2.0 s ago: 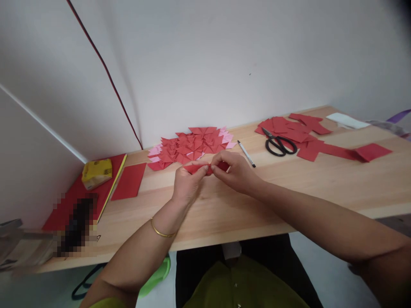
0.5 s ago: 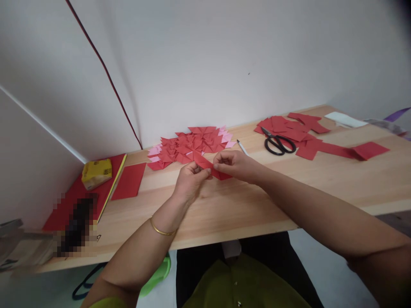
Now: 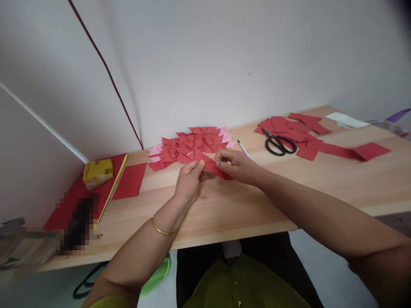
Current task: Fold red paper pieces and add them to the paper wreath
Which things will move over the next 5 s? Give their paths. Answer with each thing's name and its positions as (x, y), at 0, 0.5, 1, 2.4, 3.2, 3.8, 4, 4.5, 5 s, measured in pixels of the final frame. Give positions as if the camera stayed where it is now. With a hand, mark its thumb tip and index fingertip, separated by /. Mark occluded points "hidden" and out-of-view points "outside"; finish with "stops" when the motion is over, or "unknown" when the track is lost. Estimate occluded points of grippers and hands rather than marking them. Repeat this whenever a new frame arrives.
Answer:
folded red paper strip: (212, 167) (210, 164) (210, 164) (213, 172) (212, 158) (211, 159) (210, 161) stops
left hand: (206, 161)/(209, 167) (218, 170)/(212, 177) (223, 176)/(218, 181) (209, 172)/(214, 173) (205, 160)/(205, 165) (203, 162)/(202, 165) (201, 163)/(201, 166) (198, 158)/(196, 153) (203, 158)/(206, 164)
right hand: (219, 165)/(221, 168) (214, 162)/(217, 165) (214, 162)/(218, 166) (218, 171)/(220, 173) (209, 166)/(209, 163) (215, 154)/(209, 171) (223, 145)/(217, 145) (217, 159)/(218, 163) (213, 159)/(216, 163)

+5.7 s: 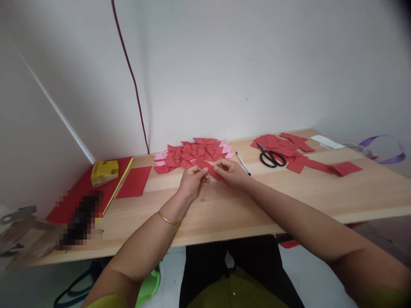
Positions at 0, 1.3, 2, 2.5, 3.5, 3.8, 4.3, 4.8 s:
left hand: (210, 169)/(205, 174) (222, 181)/(218, 184) (211, 171)/(210, 171) (212, 170)/(209, 175) (209, 168)/(208, 170) (210, 170)/(209, 169) (212, 173)/(210, 171) (214, 174)/(211, 172)
right hand: (213, 169)/(214, 171) (215, 167)/(218, 172) (214, 171)/(216, 174) (212, 178)/(214, 178) (216, 176)/(216, 177) (218, 170)/(217, 167) stops

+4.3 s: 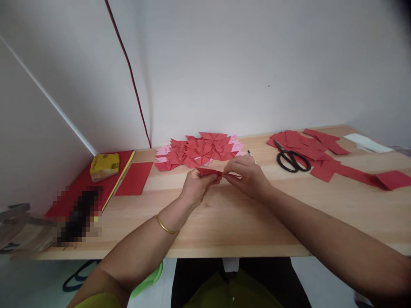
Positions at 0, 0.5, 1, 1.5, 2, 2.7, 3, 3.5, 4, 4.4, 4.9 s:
folded red paper strip: (214, 173) (213, 174) (212, 173) (212, 174) (212, 174) (209, 175) (209, 175) (214, 176) (218, 174) (225, 176) (222, 173)
left hand: (220, 176)/(217, 174) (222, 178)/(218, 174) (219, 175)/(216, 170) (222, 178)/(217, 174) (222, 178)/(220, 173) (222, 177)/(220, 176) (221, 176)/(219, 176) (219, 174)/(216, 178) (223, 179)/(221, 178) (217, 172)/(217, 176) (211, 167)/(214, 173)

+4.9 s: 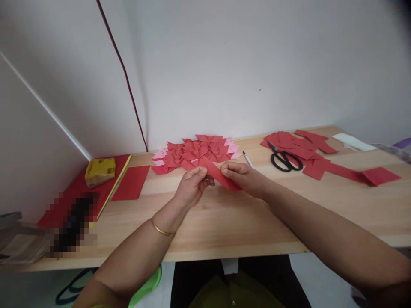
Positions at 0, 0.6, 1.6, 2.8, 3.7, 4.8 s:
folded red paper strip: (218, 175) (218, 184) (220, 172) (215, 178) stops
left hand: (207, 169)/(210, 175) (214, 180)/(216, 181) (213, 172)/(213, 177) (210, 173)/(208, 172) unknown
right hand: (222, 171)/(225, 180) (218, 180)/(222, 184) (216, 176)/(217, 183) (221, 175)/(225, 180) (220, 178)/(222, 182) (221, 174)/(218, 172)

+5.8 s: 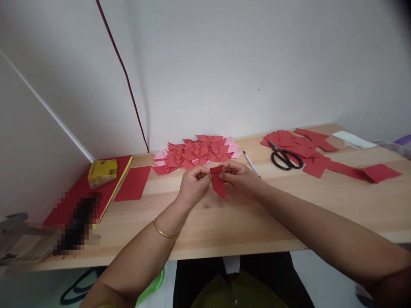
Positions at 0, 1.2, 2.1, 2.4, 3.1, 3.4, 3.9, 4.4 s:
folded red paper strip: (217, 179) (215, 171) (218, 173) (216, 170) (216, 178) (218, 175) (215, 174) (219, 175)
left hand: (214, 176)/(212, 176) (212, 171)/(210, 173) (217, 176)/(215, 175) (215, 176)/(214, 175) (216, 176)/(214, 177) (216, 177)/(211, 171) (218, 177)/(217, 169) (215, 174)/(214, 177)
right hand: (219, 176)/(219, 173) (226, 169)/(226, 166) (219, 178)/(219, 173) (219, 176)/(219, 171) (219, 177)/(220, 178) (223, 169)/(225, 172) (224, 170)/(223, 171) (224, 168)/(225, 175)

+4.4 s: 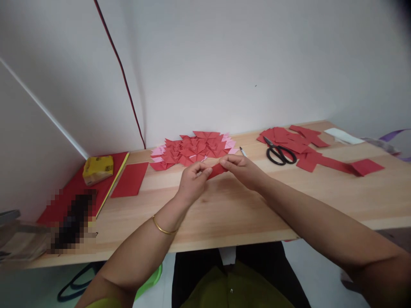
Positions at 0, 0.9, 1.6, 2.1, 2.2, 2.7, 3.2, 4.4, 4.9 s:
left hand: (212, 168)/(212, 172) (214, 169)/(211, 170) (213, 170)/(214, 168) (216, 174)/(218, 165) (214, 172)/(217, 166) (211, 168)/(211, 174) (212, 168)/(212, 175) (219, 176)/(217, 177) (212, 168)/(207, 170)
right hand: (221, 162)/(222, 170) (221, 165)/(223, 169) (223, 167)/(219, 167) (223, 165)/(218, 165) (223, 165)/(217, 165) (219, 170)/(215, 167) (219, 170)/(220, 177) (220, 165)/(221, 168) (220, 173)/(215, 168)

